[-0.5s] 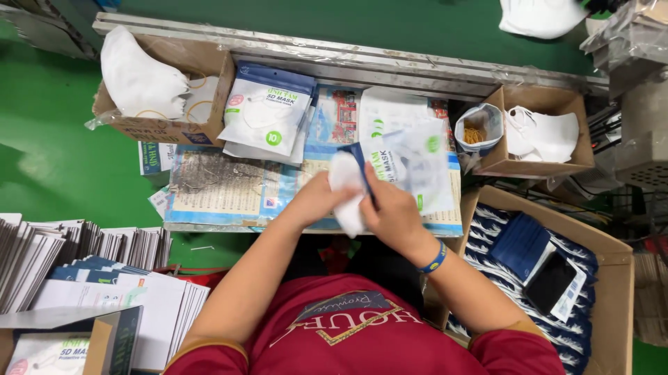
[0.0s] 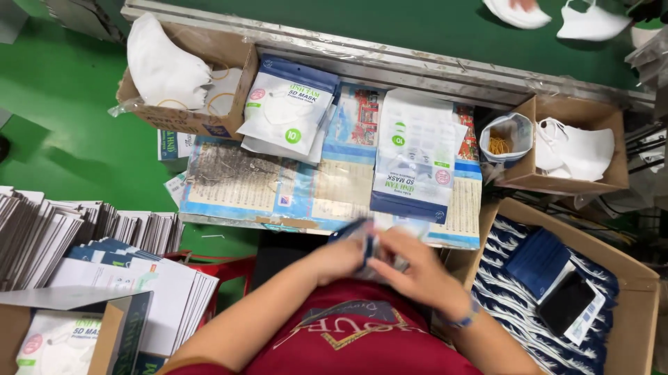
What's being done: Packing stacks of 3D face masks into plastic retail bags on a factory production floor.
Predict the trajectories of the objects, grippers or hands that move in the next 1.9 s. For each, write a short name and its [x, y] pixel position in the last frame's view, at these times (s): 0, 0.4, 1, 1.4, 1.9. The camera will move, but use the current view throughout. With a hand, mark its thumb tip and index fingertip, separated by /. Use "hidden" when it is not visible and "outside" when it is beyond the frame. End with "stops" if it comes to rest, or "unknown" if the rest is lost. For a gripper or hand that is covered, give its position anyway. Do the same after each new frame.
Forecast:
plastic mask retail bag with blue top: [378, 248] [382, 266] [360, 238] [293, 105] [303, 122]
pile of filled mask bags: [289, 109] [289, 109] [289, 109] [289, 109] [306, 97]
left hand: [380, 247]/[389, 249] [369, 276]/[373, 269] [341, 208]/[332, 201] [294, 98]/[257, 64] [299, 134]/[255, 87]
right hand: [370, 266]/[363, 224] [385, 264]/[394, 252] [386, 202]/[383, 203] [316, 78]/[335, 75] [311, 130]/[317, 109]

